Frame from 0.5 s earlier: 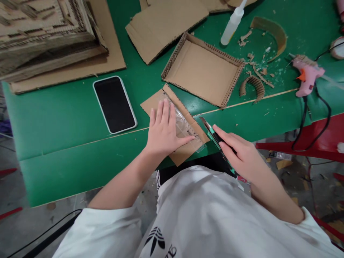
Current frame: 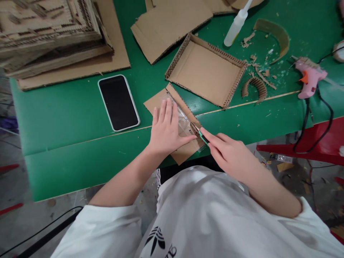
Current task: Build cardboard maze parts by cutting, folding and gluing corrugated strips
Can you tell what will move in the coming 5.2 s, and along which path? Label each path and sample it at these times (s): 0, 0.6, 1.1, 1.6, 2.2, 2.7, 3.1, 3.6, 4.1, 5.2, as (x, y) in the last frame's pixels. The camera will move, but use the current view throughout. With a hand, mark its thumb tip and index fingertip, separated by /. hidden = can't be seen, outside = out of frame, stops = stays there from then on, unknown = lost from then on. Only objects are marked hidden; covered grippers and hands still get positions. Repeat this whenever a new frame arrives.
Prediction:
black and green utility knife: (205, 138) (191, 124) (200, 135) (201, 137) (211, 148) (222, 161) (207, 138) (201, 136) (210, 148) (266, 128)
flat cardboard piece: (174, 125) (174, 125) (174, 125) (174, 125) (174, 125) (174, 125) (174, 125) (174, 125) (174, 125) (170, 118)
clear plastic ruler: (183, 122) (183, 122) (183, 122) (183, 122) (183, 122) (183, 122) (183, 122) (183, 122) (183, 122) (173, 112)
right hand: (211, 145)/(200, 129) (197, 131)/(189, 115) (208, 148)/(198, 129) (209, 146)/(199, 129) (221, 160)/(210, 142) (233, 172)/(220, 154) (213, 143)/(202, 128) (208, 145)/(198, 127) (218, 159)/(207, 141) (210, 129)/(214, 136)

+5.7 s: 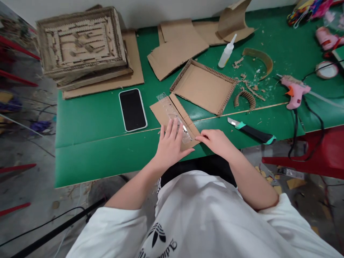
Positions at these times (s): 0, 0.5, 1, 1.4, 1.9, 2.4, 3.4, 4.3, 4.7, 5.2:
black and green utility knife: (252, 132) (252, 132) (252, 132) (252, 132) (245, 129) (260, 122) (265, 125) stops
flat cardboard piece: (171, 123) (171, 123) (164, 109) stops
clear plastic ruler: (175, 118) (174, 117) (166, 105) stops
long corrugated cardboard strip: (185, 118) (196, 117) (209, 116) (187, 113) (179, 103) (205, 108) (225, 116) (228, 107) (226, 88) (196, 107)
left hand: (194, 149)/(183, 124) (193, 147)/(181, 122) (186, 128)/(172, 104) (208, 125)/(206, 117) (200, 113)/(199, 105) (210, 129)/(209, 123) (205, 124)/(207, 124) (211, 137)/(214, 125) (206, 124)/(207, 126) (204, 126)/(202, 132)
right hand: (196, 137)/(202, 144) (207, 137)/(214, 146) (229, 130)/(225, 131) (219, 136)/(212, 131) (248, 132)/(247, 125) (256, 120)/(256, 112) (246, 110)/(244, 106) (217, 116)/(240, 97) (214, 116)/(220, 100) (208, 127)/(201, 121)

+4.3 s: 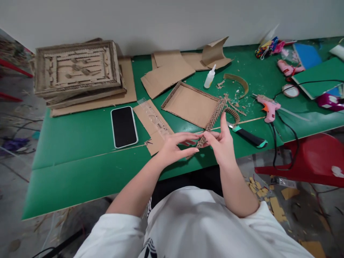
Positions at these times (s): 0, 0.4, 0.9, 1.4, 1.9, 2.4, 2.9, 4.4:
long corrugated cardboard strip: (212, 123) (209, 108) (184, 124) (181, 129) (184, 128) (187, 129) (200, 131) (209, 143)
left hand: (199, 151)/(201, 140) (194, 138)/(196, 141) (192, 141)/(191, 146) (194, 142)/(191, 145) (195, 145)/(194, 147) (195, 145)/(194, 148) (195, 146)/(195, 149) (189, 171)/(192, 175)
right hand: (203, 131)/(223, 113) (201, 131)/(204, 118) (196, 141)/(189, 136) (196, 137)/(195, 141) (198, 142)/(194, 143) (200, 139)/(199, 143) (213, 130)/(211, 132) (240, 114)/(235, 116)

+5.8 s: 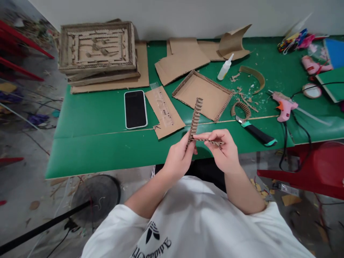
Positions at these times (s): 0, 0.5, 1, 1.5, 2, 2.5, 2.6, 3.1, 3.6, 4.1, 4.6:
long corrugated cardboard strip: (193, 133) (199, 134) (203, 136) (195, 138) (200, 133) (200, 131) (196, 131) (180, 126) (183, 133) (191, 126) (190, 128)
left hand: (194, 142)/(197, 131) (194, 146)/(200, 136) (196, 146)/(201, 150) (192, 137)/(201, 130) (198, 140)/(200, 132) (198, 149)/(199, 131) (197, 149)/(201, 135) (195, 149)/(204, 144) (202, 157)/(187, 140) (197, 151)/(196, 152) (193, 149)/(198, 156)
right hand: (204, 143)/(209, 140) (214, 133)/(220, 134) (219, 127)/(225, 126) (209, 143)/(211, 140) (211, 137)/(212, 117) (208, 152)/(207, 137) (213, 149)/(207, 146) (211, 152)/(209, 160) (213, 147)/(212, 152) (199, 153)/(198, 153) (202, 149)/(201, 154)

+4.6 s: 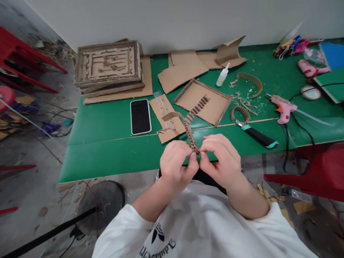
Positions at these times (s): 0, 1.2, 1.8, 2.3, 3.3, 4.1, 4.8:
long corrugated cardboard strip: (189, 133) (188, 139) (196, 143) (198, 142) (187, 136) (193, 137) (187, 139)
left hand: (193, 152)/(197, 157) (195, 158)/(198, 163) (192, 163)/(194, 171) (191, 168)/(194, 173) (189, 141)/(190, 136) (191, 144)/(191, 126) (187, 149)/(185, 132)
right hand: (201, 151)/(200, 156) (206, 150)/(206, 154) (214, 139)/(213, 143) (216, 135)/(216, 139) (198, 153)/(197, 142) (199, 146)/(195, 140) (218, 139)/(208, 134)

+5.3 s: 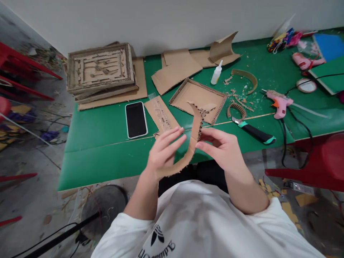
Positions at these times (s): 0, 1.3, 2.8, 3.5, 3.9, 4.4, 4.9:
long corrugated cardboard strip: (195, 140) (185, 134) (195, 133) stops
left hand: (180, 149)/(189, 139) (191, 140)/(189, 131) (196, 146)/(190, 129) (192, 146)/(192, 131) (194, 143)/(191, 129) (190, 139)/(190, 132) (195, 141)/(197, 142)
right hand: (195, 145)/(194, 132) (195, 142)/(188, 137) (199, 149)/(194, 143) (200, 149)/(196, 138) (201, 144)/(196, 141) (202, 141)/(199, 138) (204, 138)/(202, 136)

